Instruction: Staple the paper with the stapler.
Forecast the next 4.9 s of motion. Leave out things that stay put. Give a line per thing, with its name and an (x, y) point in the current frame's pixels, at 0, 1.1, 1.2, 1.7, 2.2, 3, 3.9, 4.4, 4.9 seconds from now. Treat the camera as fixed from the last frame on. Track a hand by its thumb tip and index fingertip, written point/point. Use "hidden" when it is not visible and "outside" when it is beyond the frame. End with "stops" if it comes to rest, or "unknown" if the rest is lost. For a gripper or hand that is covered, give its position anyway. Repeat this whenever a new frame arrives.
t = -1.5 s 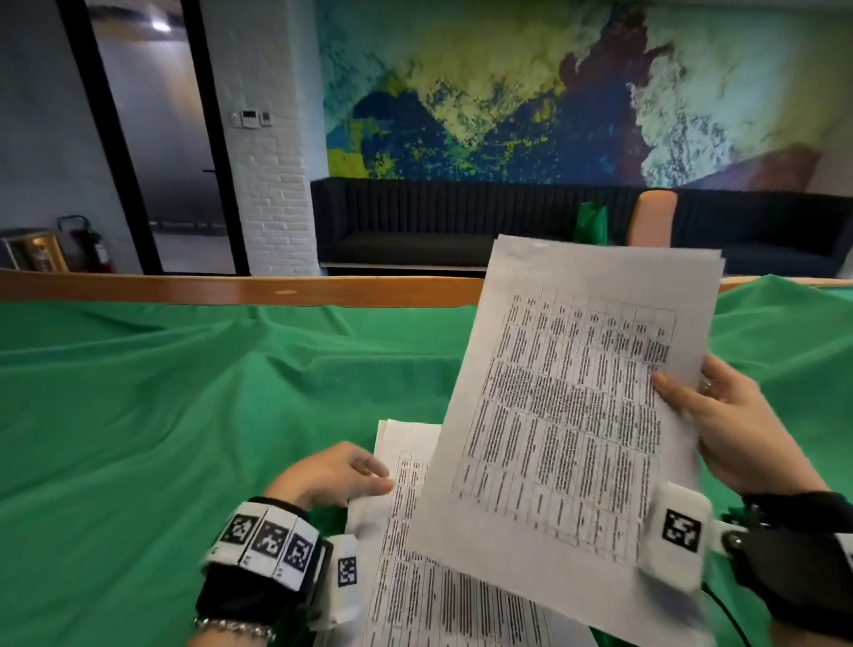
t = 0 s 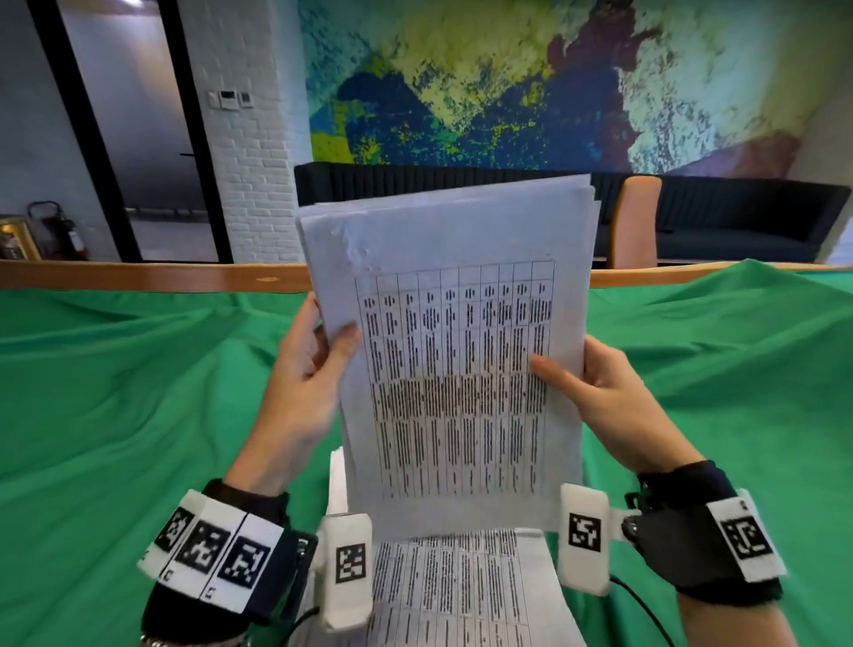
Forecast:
set of printed sheets: (456, 367) (461, 342) (456, 361) (453, 366) (452, 369) (479, 515) (471, 548) (477, 553) (479, 548)
small teal and metal stapler: hidden hidden hidden hidden hidden (719, 506) (719, 506) (726, 522) (561, 427)
left hand: (358, 328)/(360, 281) (365, 319)/(383, 306) (363, 323)/(377, 310) (353, 314)/(374, 300) (341, 303)/(372, 287) (392, 439)/(405, 424) (377, 425)/(387, 428) (379, 421)/(390, 421) (397, 395)/(389, 405)
right hand: (538, 359)/(525, 339) (540, 349)/(527, 325) (533, 363)/(517, 343) (542, 344)/(519, 327) (534, 354)/(517, 337) (538, 476)/(523, 461) (545, 493)/(540, 491) (693, 505)/(720, 503) (558, 395)/(548, 435)

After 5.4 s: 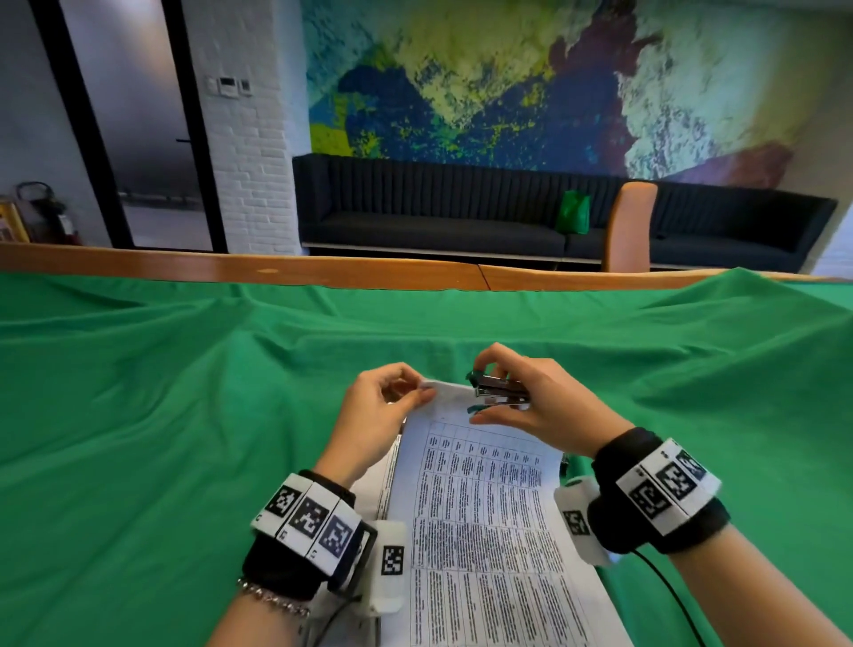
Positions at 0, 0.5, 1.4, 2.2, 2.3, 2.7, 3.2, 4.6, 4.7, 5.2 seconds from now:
small teal and metal stapler: (498, 391) (512, 363) (478, 381) (479, 364) (481, 359) (484, 378) (488, 391) (482, 397) (487, 394) (509, 395)
left hand: (434, 388)/(428, 393) (443, 389)/(438, 390) (438, 389)/(430, 388) (441, 415)/(436, 410) (441, 416)/(436, 410) (443, 414)/(438, 407) (462, 417)/(459, 415) (457, 441)/(447, 449) (455, 443)/(455, 436) (453, 425)/(466, 395)
right hand: (468, 420)/(477, 377) (476, 381)/(498, 347) (446, 400)/(447, 374) (442, 394)/(455, 387) (438, 377)/(457, 380) (459, 412)/(458, 373) (477, 429)/(463, 387) (474, 433)/(475, 389) (478, 433)/(480, 389) (486, 426)/(480, 390)

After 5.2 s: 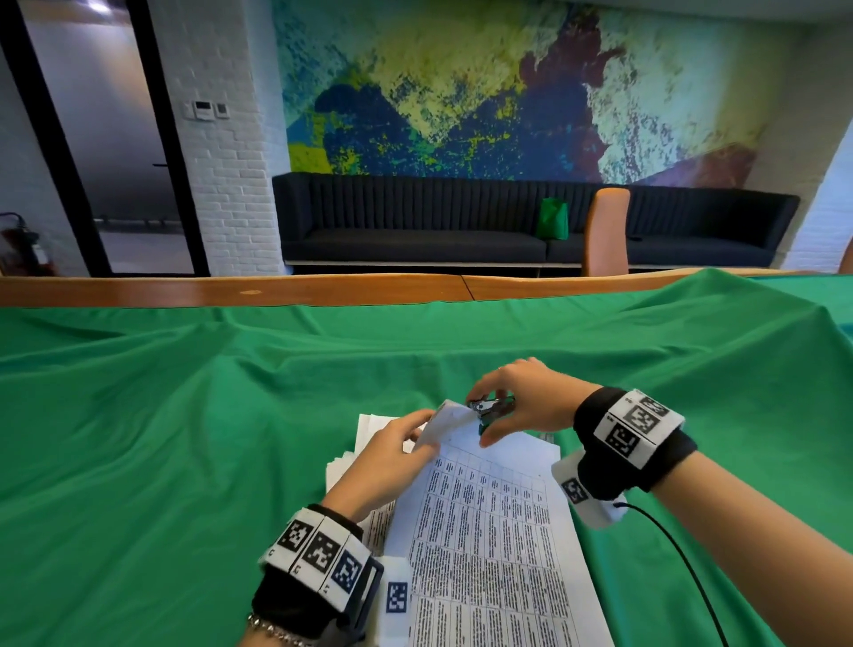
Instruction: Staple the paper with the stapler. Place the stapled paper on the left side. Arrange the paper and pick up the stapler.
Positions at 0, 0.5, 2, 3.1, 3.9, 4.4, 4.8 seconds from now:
set of printed sheets: (482, 547) (466, 547) (165, 610) (122, 605) stops
set of printed sheets: hidden hidden (437, 538) (437, 538) (456, 563) (504, 622) (490, 630)
small teal and metal stapler: (492, 408) (569, 409) (528, 492) (573, 496) hidden hidden (672, 572)
left hand: (440, 441)/(452, 410) (404, 437)/(415, 406) (172, 446)/(215, 422) (372, 474)/(358, 460) (359, 543)/(336, 491) (348, 507)/(340, 494) (409, 513)/(374, 516)
right hand: (473, 440)/(466, 404) (523, 413)/(533, 405) (484, 483)/(505, 471) (562, 485)/(566, 464) (519, 507)/(522, 501) (553, 534)/(538, 528) (521, 552)/(530, 515)

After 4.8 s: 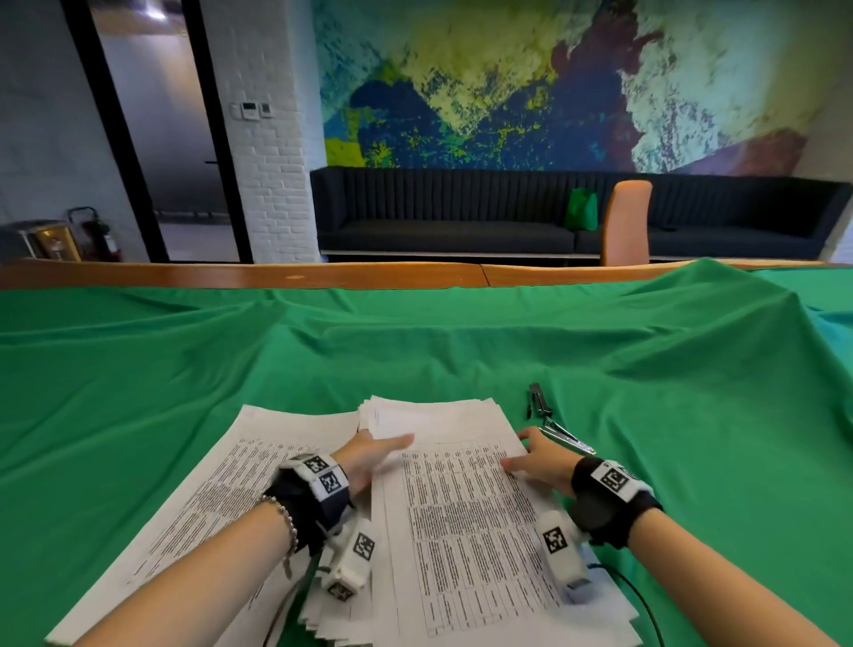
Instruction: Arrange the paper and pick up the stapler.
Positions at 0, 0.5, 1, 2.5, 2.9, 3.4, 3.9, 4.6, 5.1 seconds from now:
set of printed sheets: (473, 518) (474, 520) (472, 524) (472, 516) (472, 517) (470, 517) (470, 517) (456, 492) (464, 335)
left hand: (418, 435)/(393, 445) (388, 439)/(381, 443) (383, 450)/(382, 442) (378, 434)/(366, 420) (372, 431)/(378, 405) (383, 445)/(370, 416) (382, 444)/(370, 411) (425, 437)/(411, 431) (411, 276)/(397, 253)
right hand: (500, 467)/(511, 447) (514, 463)/(516, 462) (514, 471)/(512, 470) (518, 469)/(518, 471) (519, 471)/(523, 472) (516, 472)/(520, 472) (518, 470)/(522, 472) (499, 433)/(494, 436) (521, 311)/(521, 295)

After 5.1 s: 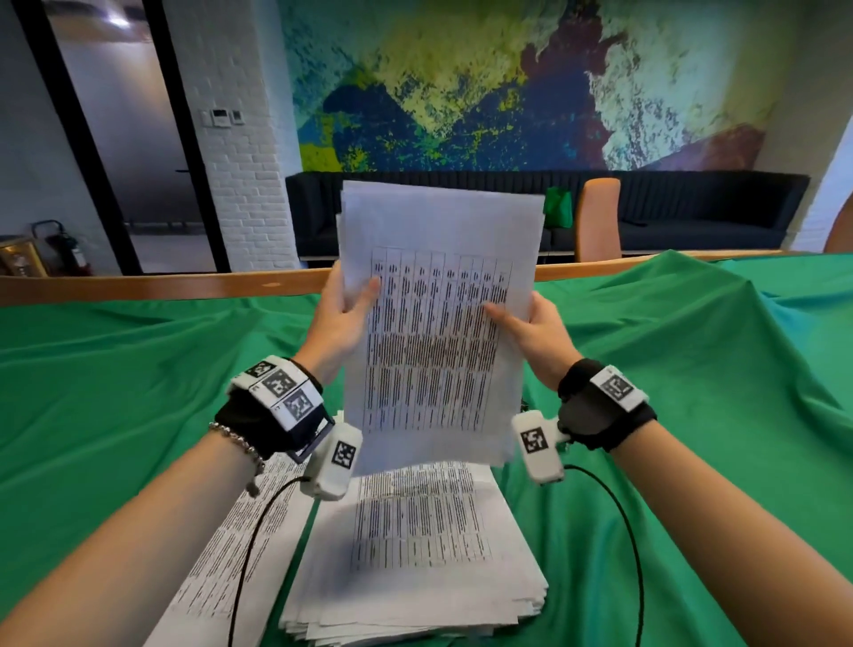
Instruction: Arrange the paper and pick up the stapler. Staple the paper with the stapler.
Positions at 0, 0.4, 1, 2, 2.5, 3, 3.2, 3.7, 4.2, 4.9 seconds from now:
set of printed sheets: (433, 334) (427, 368) (415, 359) (411, 365) (409, 366) (410, 367) (410, 366) (411, 372) (392, 478) (412, 473)
small teal and metal stapler: (528, 430) (528, 430) (528, 430) (528, 430) (528, 430) (528, 430) (528, 430) (528, 430) (536, 426) (526, 349)
left hand: (380, 278)/(366, 257) (365, 300)/(363, 286) (360, 324)/(343, 318) (343, 339)/(340, 336) (339, 330)/(336, 323) (330, 260)/(341, 264) (327, 252)/(337, 251) (332, 273)/(337, 298) (339, 389)/(348, 398) (370, 369)/(385, 382)
right hand: (488, 308)/(489, 293) (483, 320)/(487, 306) (473, 346)/(470, 333) (462, 360)/(474, 337) (458, 347)/(468, 325) (470, 293)/(473, 278) (473, 283)/(472, 270) (468, 278)/(468, 264) (506, 434)/(537, 423) (531, 346)/(535, 343)

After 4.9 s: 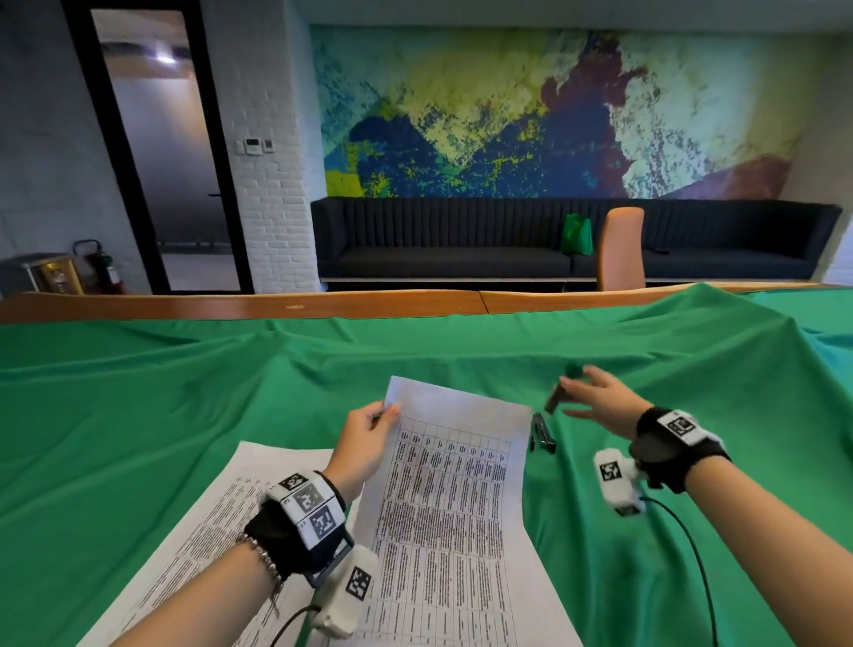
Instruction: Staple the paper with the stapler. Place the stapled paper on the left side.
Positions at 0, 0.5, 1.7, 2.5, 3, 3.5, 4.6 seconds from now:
set of printed sheets: (440, 518) (463, 529) (480, 546) (246, 540) stops
set of printed sheets: (459, 599) (459, 599) (459, 599) (459, 599) (459, 599) (449, 573) (480, 566)
small teal and metal stapler: (562, 390) (504, 386) (490, 412) hidden hidden hidden hidden
left hand: (397, 402)/(411, 416) (438, 407)/(451, 406) (462, 413)/(473, 423) (265, 437)/(235, 400) (378, 477)/(367, 490) (386, 489)/(373, 465) (392, 496)/(374, 482)
right hand: (562, 382)/(566, 379) (468, 382)/(475, 377) (471, 414)/(485, 397) (525, 487)/(555, 458) (506, 470)/(541, 467) (479, 501)/(515, 499) (512, 519)/(519, 496)

